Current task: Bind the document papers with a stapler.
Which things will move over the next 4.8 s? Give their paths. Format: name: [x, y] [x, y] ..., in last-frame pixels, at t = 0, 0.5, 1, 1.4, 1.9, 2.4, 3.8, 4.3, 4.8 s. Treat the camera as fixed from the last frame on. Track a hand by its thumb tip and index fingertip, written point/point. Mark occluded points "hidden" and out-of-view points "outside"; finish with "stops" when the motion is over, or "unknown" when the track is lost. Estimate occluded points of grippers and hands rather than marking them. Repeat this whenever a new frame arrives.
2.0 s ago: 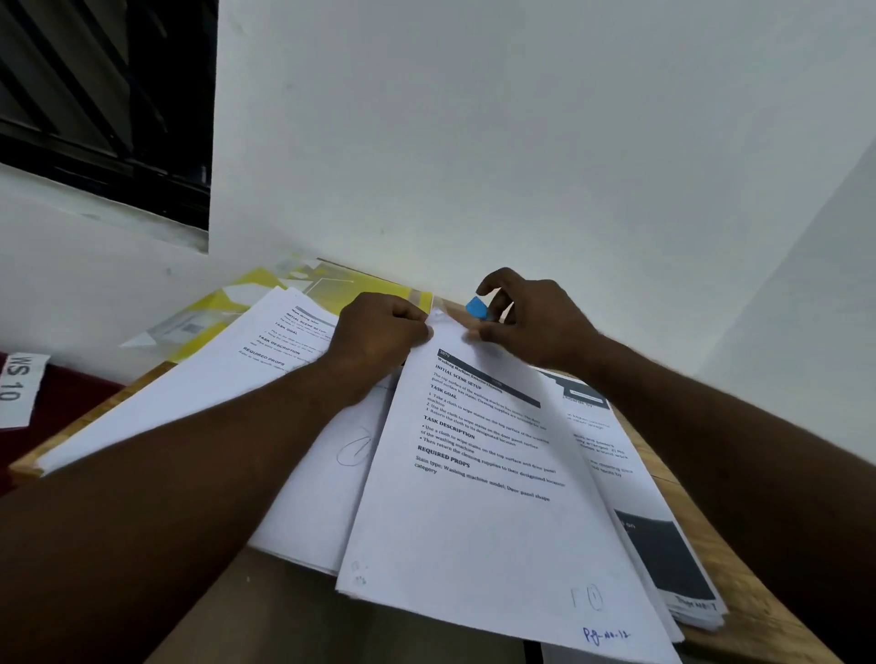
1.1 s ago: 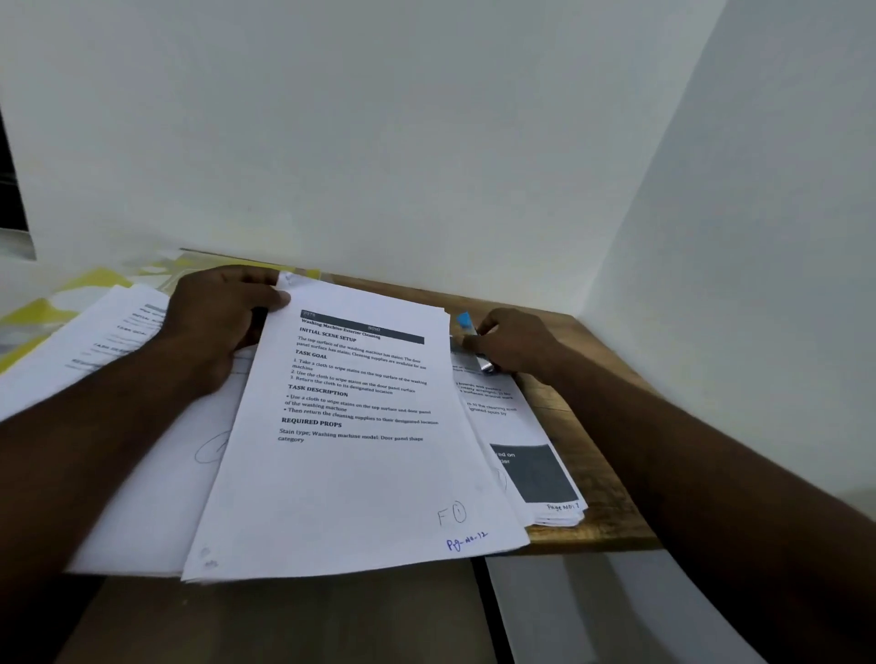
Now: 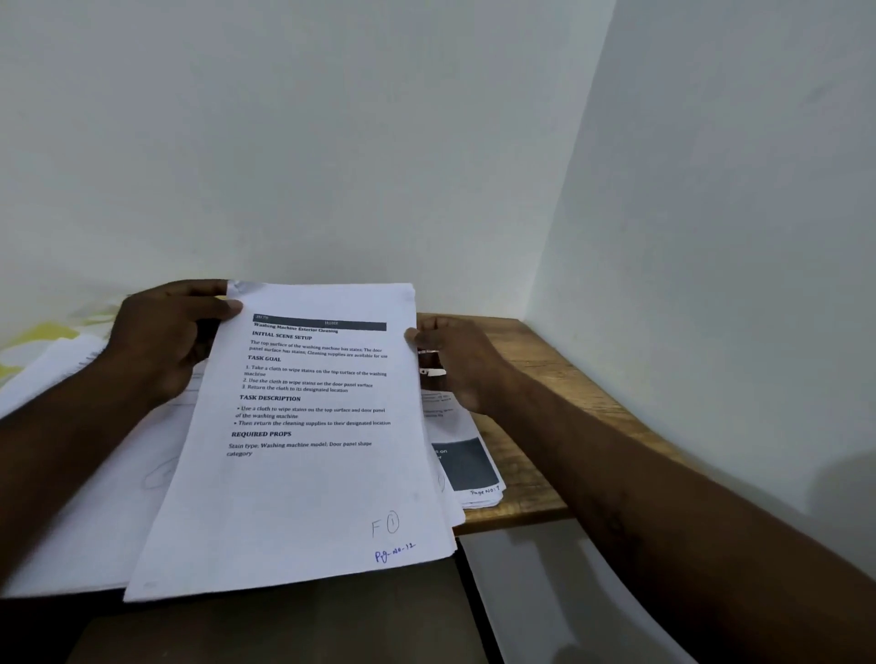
white printed paper stack with thin header bar: [312, 431] [441, 381] [600, 372] [601, 396] [597, 411] [607, 422] [596, 427] [597, 428] [573, 427]
left hand: [240, 309]/[240, 288] [350, 260]/[352, 235] [505, 294]/[506, 325] [510, 373]/[510, 371] [515, 376]/[506, 371] [506, 396]/[505, 384] [504, 406]/[488, 394] [510, 391]/[488, 390] [353, 372]/[338, 375]
right hand: [409, 339]/[401, 344] [474, 346]/[457, 345] [595, 363]/[581, 360] [603, 364]/[580, 370] [597, 406]/[590, 401] [603, 403]/[612, 394] [596, 403]/[613, 393] [598, 396]/[610, 388] [462, 376]/[472, 365]

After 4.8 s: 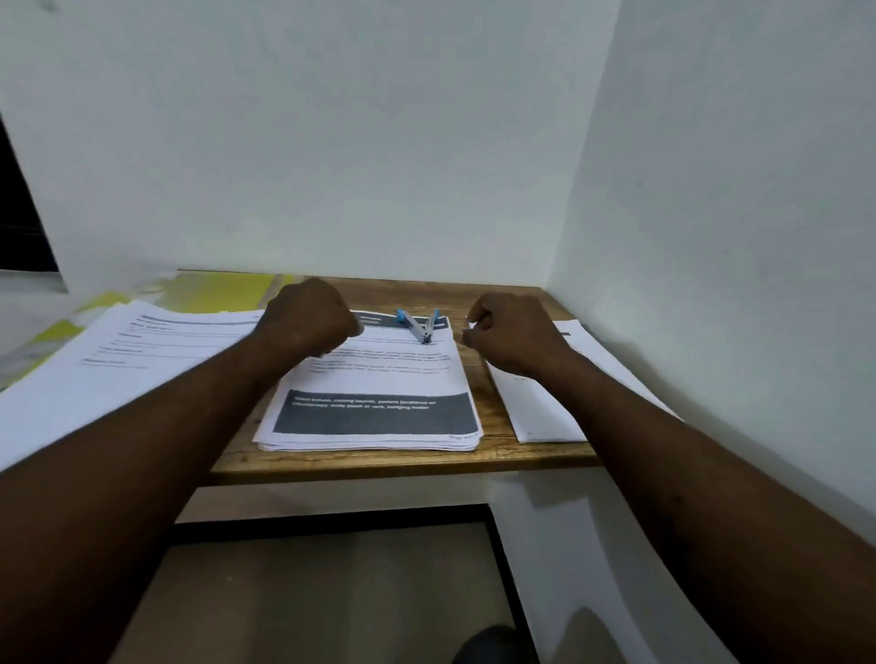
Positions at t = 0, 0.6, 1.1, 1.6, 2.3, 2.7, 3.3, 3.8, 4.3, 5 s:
paper stack with dark bands headed 2946 Kitchen: [376, 381] [378, 375] [378, 376] [374, 376] [369, 376] [367, 374] [368, 371] [369, 372] [358, 304] [350, 242]
blue and silver stapler: [418, 327] [418, 327] [418, 327] [418, 327] [396, 319] [405, 319] [519, 334] [517, 365] stops
left hand: [357, 331]/[344, 333] [314, 337]/[293, 338] [327, 348]/[312, 342] [323, 362]/[319, 346] [318, 362]/[322, 345] [321, 363]/[323, 341] [320, 364]/[324, 343] [321, 360]/[327, 337] [313, 306]/[315, 281] [323, 242]/[329, 234]
right hand: [458, 335]/[470, 326] [411, 348]/[444, 322] [410, 345]/[432, 316] [403, 345]/[423, 314] [407, 329]/[421, 313] [431, 316]/[431, 311] [547, 324]/[556, 330] [532, 377]/[554, 365] [464, 288]/[483, 292] [404, 232]/[410, 228]

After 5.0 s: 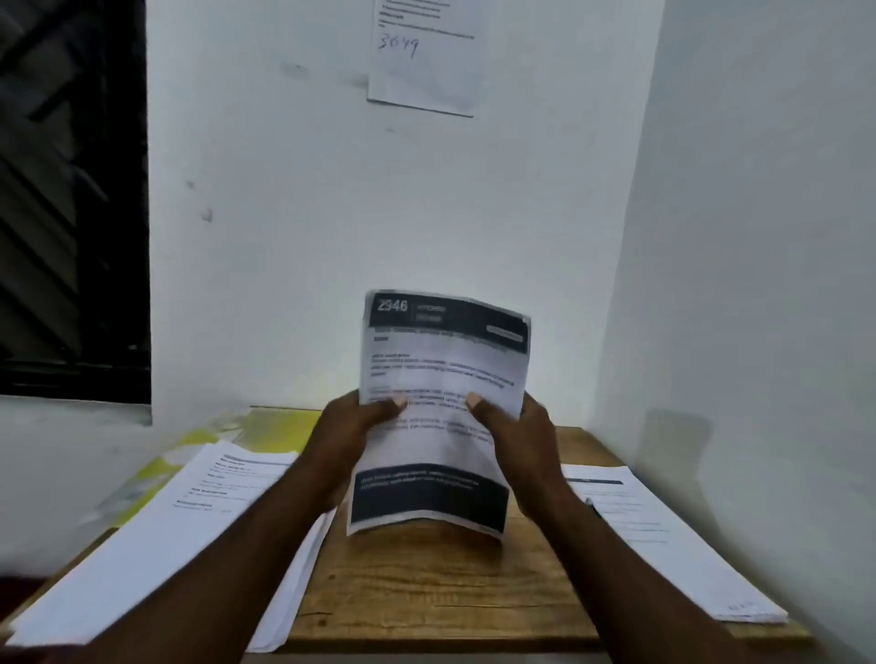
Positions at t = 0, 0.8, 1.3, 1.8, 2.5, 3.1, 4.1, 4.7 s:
left hand: [404, 403]/[406, 394] [409, 316]/[406, 308] [387, 294]/[397, 284] [381, 291]/[391, 282] [383, 294]/[392, 276] [377, 296]/[382, 285] [376, 300]/[373, 274] [369, 307]/[374, 294]
right hand: [472, 395]/[476, 391] [510, 329]/[528, 303] [529, 307]/[514, 294] [539, 309]/[524, 308] [535, 316]/[539, 313] [545, 316]/[537, 308] [543, 319]/[539, 305] [550, 320]/[544, 302]

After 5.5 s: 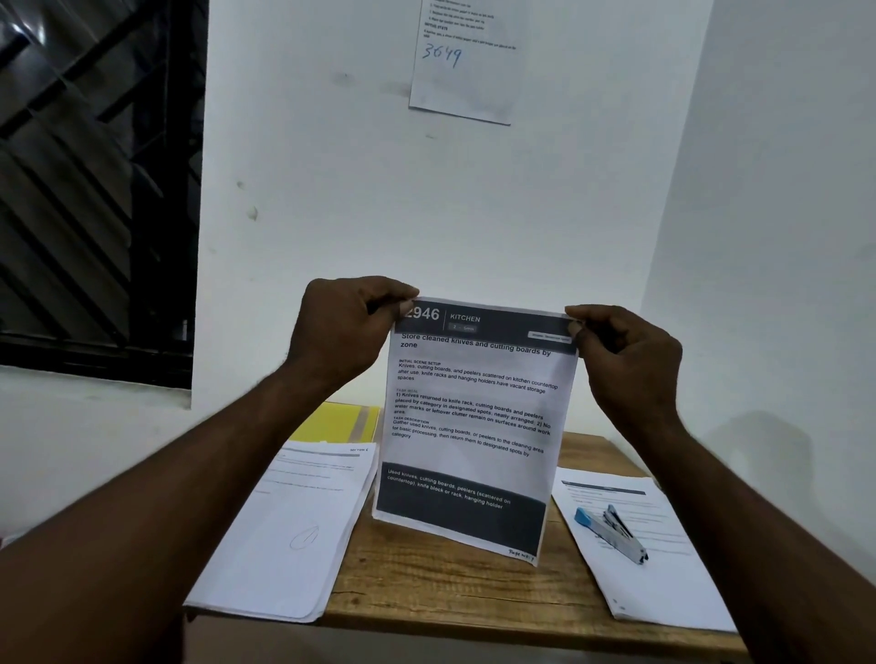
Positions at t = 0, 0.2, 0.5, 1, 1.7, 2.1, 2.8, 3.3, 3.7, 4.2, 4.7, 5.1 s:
paper stack with dark bands headed 2946 Kitchen: [474, 424] [476, 429] [481, 430] [479, 430] [470, 432] [475, 450] [481, 472] [457, 524] [458, 530] [483, 414] stops
left hand: [402, 298]/[408, 288] [409, 314]/[409, 287] [412, 316]/[417, 318] [414, 315]/[419, 303] [430, 329]/[425, 295] [432, 313]/[429, 310] [388, 347]/[397, 344] [379, 420]/[385, 418] [384, 426]/[387, 420] [430, 293]/[437, 276] [451, 312]/[455, 295] [459, 300]/[457, 284]
right hand: [577, 326]/[574, 307] [580, 326]/[578, 307] [584, 327]/[582, 315] [586, 329]/[582, 319] [560, 326]/[559, 308] [560, 325]/[553, 312] [540, 357]/[538, 347] [505, 414]/[494, 405] [501, 420]/[488, 410] [550, 298]/[546, 278] [541, 316]/[539, 294] [539, 316]/[546, 297]

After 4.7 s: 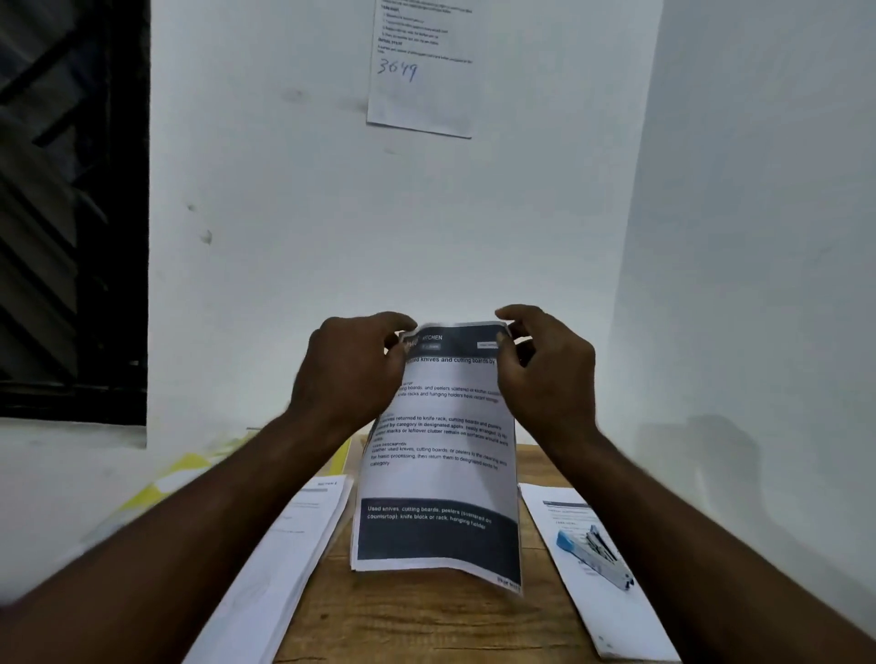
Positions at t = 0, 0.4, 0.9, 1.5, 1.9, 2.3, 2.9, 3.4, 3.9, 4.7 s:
paper stack with dark bands headed 2946 Kitchen: [445, 449] [447, 449] [445, 452] [439, 449] [433, 448] [431, 449] [432, 449] [431, 448] [439, 475] [435, 587]
left hand: [410, 336]/[413, 317] [416, 323]/[414, 306] [416, 324]/[417, 306] [396, 330]/[398, 325] [387, 362]/[382, 374] [392, 357]/[391, 345] [377, 363]/[386, 351] [373, 359]/[381, 347] [357, 325]/[356, 317] [361, 458]/[368, 459]
right hand: [506, 335]/[502, 312] [502, 336]/[508, 315] [513, 338]/[508, 314] [506, 335]/[505, 320] [507, 331]/[506, 320] [505, 332]/[503, 322] [505, 332]/[504, 321] [502, 333]/[501, 323] [522, 331]/[521, 326] [502, 464]/[497, 462]

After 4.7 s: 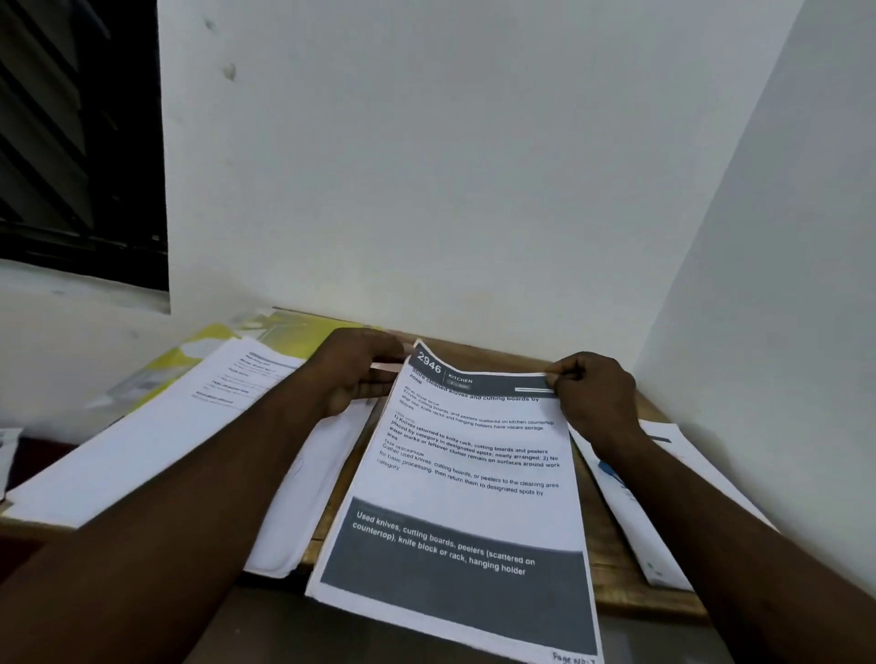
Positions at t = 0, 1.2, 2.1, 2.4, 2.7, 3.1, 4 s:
paper stack with dark bands headed 2946 Kitchen: [469, 486] [454, 508] [443, 520] [440, 521] [443, 522] [442, 521] [439, 503]
left hand: [403, 350]/[409, 352] [400, 395]/[407, 385] [412, 391]/[415, 388] [414, 390]/[416, 386] [416, 390]/[419, 385] [415, 387]/[418, 382] [420, 380]/[409, 375]
right hand: [555, 377]/[549, 375] [443, 384]/[432, 369] [435, 397]/[433, 394] [431, 395]/[438, 375] [440, 395]/[442, 384] [440, 387]/[440, 382] [444, 380]/[451, 378]

